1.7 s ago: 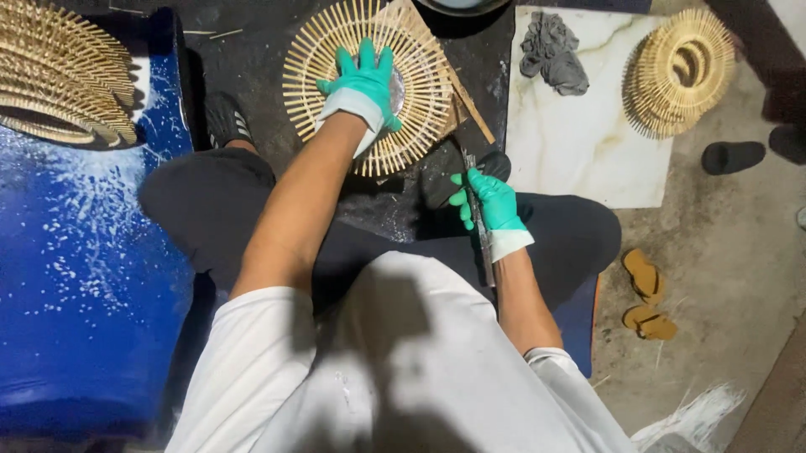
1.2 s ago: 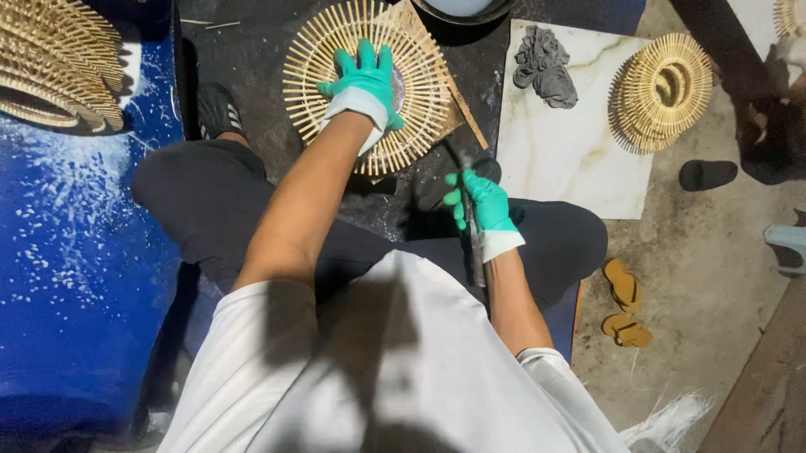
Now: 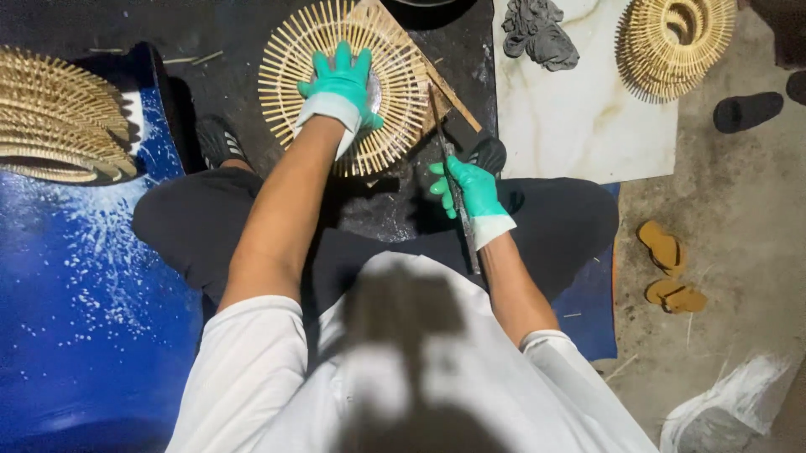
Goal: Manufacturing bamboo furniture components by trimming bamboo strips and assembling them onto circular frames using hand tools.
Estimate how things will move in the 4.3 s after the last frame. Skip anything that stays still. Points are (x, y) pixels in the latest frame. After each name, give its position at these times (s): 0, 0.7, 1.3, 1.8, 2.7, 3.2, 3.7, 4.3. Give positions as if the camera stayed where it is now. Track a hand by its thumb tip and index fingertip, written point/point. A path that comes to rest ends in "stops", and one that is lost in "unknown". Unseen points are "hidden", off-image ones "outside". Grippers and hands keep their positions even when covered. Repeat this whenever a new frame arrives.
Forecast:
spoked bamboo ring: (344, 88) (345, 87) (345, 87) (339, 86) (324, 87) (332, 89) (326, 90) (343, 86)
round metal turntable mold: (353, 93) (346, 94) (341, 96) (357, 90) (372, 88) (375, 96) (369, 97) (352, 96)
left hand: (377, 132)/(368, 49) (372, 133)/(370, 50) (375, 132)/(366, 49) (381, 123)/(363, 47) (360, 135)/(315, 68) (355, 133)/(323, 77) (360, 135)/(319, 79) (352, 131)/(331, 80)

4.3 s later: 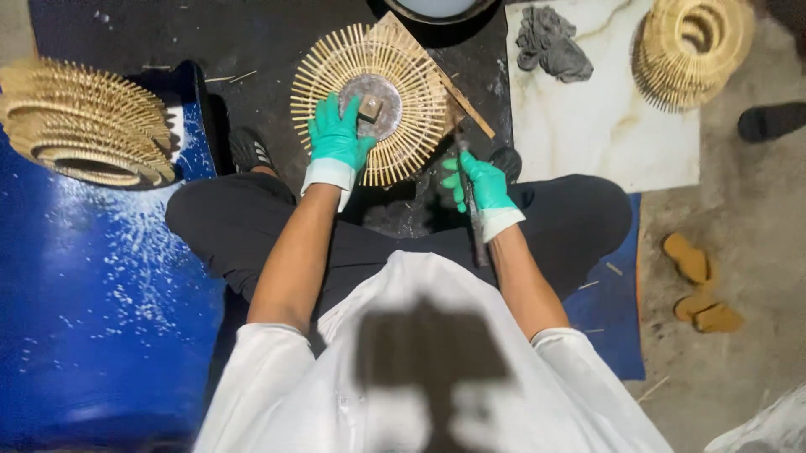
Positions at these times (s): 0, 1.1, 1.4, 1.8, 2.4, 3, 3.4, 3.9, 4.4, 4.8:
spoked bamboo ring: (369, 106) (387, 85) (385, 87) (362, 67) (445, 89) (597, 150) stops
spoked bamboo ring: (91, 165) (91, 165) (91, 165) (91, 165) (91, 165) (91, 165) (91, 165) (66, 176) (78, 216) (70, 143)
long metal blade: (467, 186) (545, 24) (531, 28) (628, 85) (530, 89) outside (584, 99) (577, 105) (544, 88) (477, 133)
round metal turntable mold: (369, 107) (349, 139) stops
left hand: (374, 144)/(355, 97) (318, 135)/(315, 127) (310, 141)/(305, 129) (293, 139)/(289, 130) (412, 99)/(414, 90) (466, 119)/(468, 106) (205, 60)/(173, 38) (127, 166)/(60, 199) (74, 226)/(62, 230) (55, 234)/(33, 220)
right hand: (465, 154)/(446, 166) (487, 67)/(472, 65) (471, 79)/(466, 73) (633, 84)/(582, 83) (549, 76)/(499, 85) outside (610, 33)/(589, 23) (591, 64)/(566, 64) (551, 61)/(524, 63) (484, 90)/(469, 93)

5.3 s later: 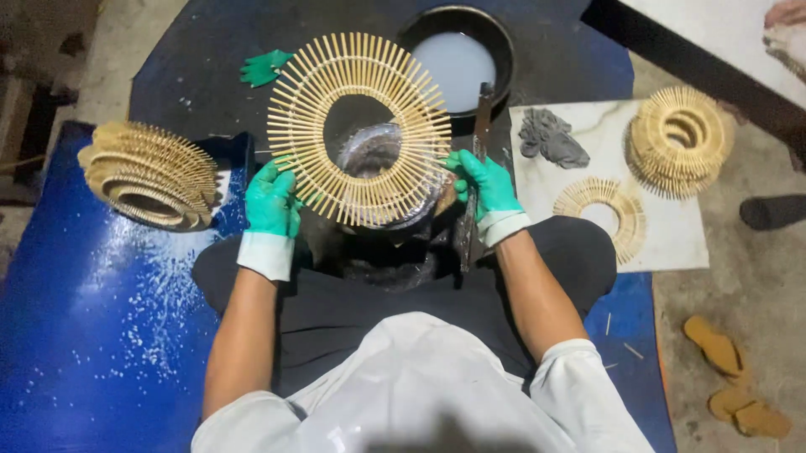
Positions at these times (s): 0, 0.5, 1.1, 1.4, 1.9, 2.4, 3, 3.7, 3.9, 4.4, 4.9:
spoked bamboo ring: (360, 130) (400, 137) (383, 147) (384, 146) (386, 136) (387, 143) (379, 145) stops
long metal blade: (476, 176) (481, 153) (457, 153) (457, 154) (453, 155) (483, 173) (437, 184) (453, 194) (454, 198) (457, 205) (452, 218)
round metal turntable mold: (375, 164) (375, 164) (375, 164) (375, 164) (375, 164) (389, 130) (379, 132) stops
left hand: (293, 176)/(292, 155) (359, 191)/(377, 171) (350, 187)/(340, 172) (348, 183)/(340, 168) (403, 181)/(402, 136) (398, 188)/(389, 146) (390, 178)/(376, 140) (387, 177)/(378, 137) (386, 178)/(381, 139) (388, 184)/(388, 148) (391, 181)/(383, 143)
right hand: (465, 154)/(453, 157) (473, 130)/(465, 146) (438, 153)/(445, 156) (437, 153)/(444, 156) (435, 161)/(440, 169) (489, 140)/(479, 153) (440, 175)/(434, 172) (456, 183)/(449, 179) (457, 188)/(450, 186) (462, 183)/(455, 180) (456, 198)/(448, 196)

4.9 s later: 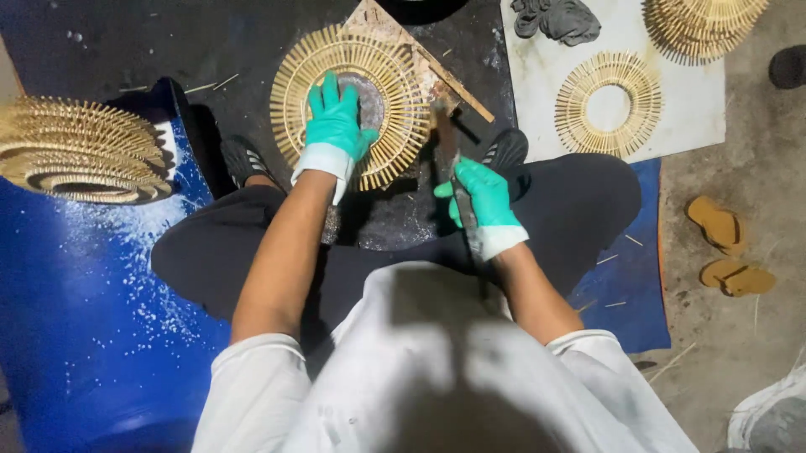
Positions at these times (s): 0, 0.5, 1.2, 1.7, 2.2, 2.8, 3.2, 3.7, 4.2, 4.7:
long metal blade: (458, 189) (453, 177) (437, 177) (445, 172) (448, 166) (451, 179) (457, 181) (456, 184) (436, 173) (456, 199)
left hand: (373, 138)/(351, 88) (373, 139)/(343, 79) (370, 138)/(360, 87) (350, 133)/(365, 92) (375, 136)/(340, 82) (372, 137)/(347, 77) (366, 142)/(365, 84) (376, 137)/(348, 79) (381, 142)/(362, 84) (376, 144)/(364, 86)
right hand: (461, 167)/(449, 159) (455, 147)/(446, 143) (434, 154)/(424, 149) (451, 163)/(439, 155) (452, 150)/(443, 138) (450, 153)/(438, 156) (458, 153)/(449, 148) (452, 154)/(441, 153) (436, 151)/(426, 144) (452, 164)/(442, 164)

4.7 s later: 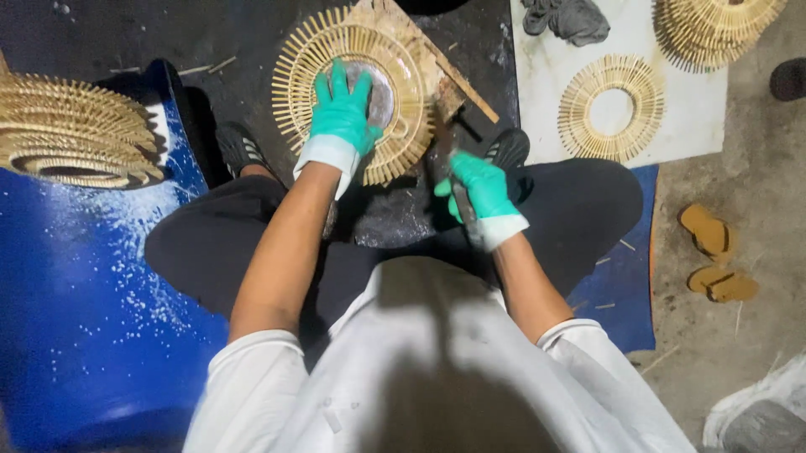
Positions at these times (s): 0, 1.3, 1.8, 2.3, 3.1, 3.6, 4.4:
spoked bamboo ring: (354, 97) (364, 107) (365, 115) (372, 125) (366, 140) (369, 128) (380, 143)
long metal blade: (458, 195) (444, 168) (473, 127) (443, 84) (430, 56) stops
round metal turntable mold: (358, 97) (366, 106) (353, 123) (353, 123) (356, 130) (355, 126) (373, 139)
left hand: (377, 136)/(367, 75) (381, 141)/(361, 84) (317, 139)/(309, 124) (311, 126)/(304, 113) (345, 109)/(339, 104) (326, 110)/(318, 98) (350, 142)/(346, 111)
right hand: (455, 159)/(444, 158) (442, 145)/(433, 140) (467, 110)/(474, 90) (456, 94)/(458, 78) (364, 98)/(384, 102) (396, 82)/(424, 93) (378, 99)/(401, 101)

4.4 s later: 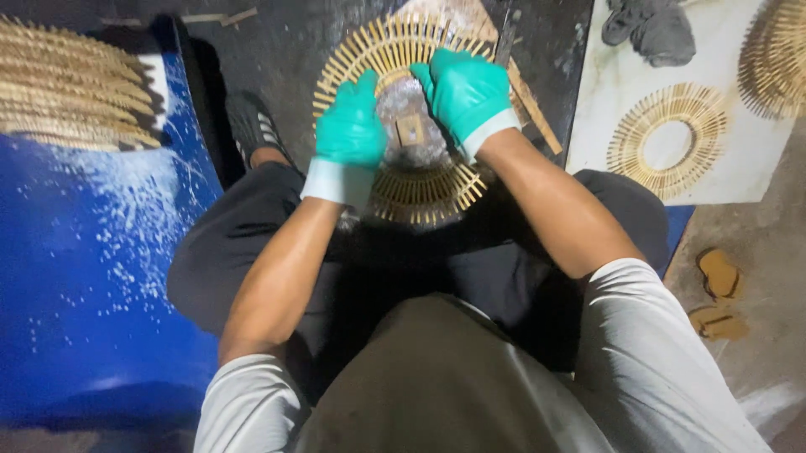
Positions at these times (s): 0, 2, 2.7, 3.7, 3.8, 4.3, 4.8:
spoked bamboo ring: (405, 121) (424, 88) (420, 107) (411, 106) (414, 107) (421, 109) (421, 113)
round metal turntable mold: (411, 128) (435, 104) (433, 119) (417, 119) (423, 118) (430, 120) (426, 125)
left hand: (368, 110)/(369, 71) (379, 81)/(372, 38) (398, 126)/(372, 69) (367, 84)/(389, 54) (366, 85)/(388, 55) (375, 86)/(390, 61) (380, 92)/(372, 50)
right hand: (415, 68)/(441, 74) (535, 30)/(555, 43) (434, 52)/(462, 62) (450, 87)/(470, 93) (450, 83)/(471, 87) (459, 78)/(477, 80) (480, 88)/(499, 121)

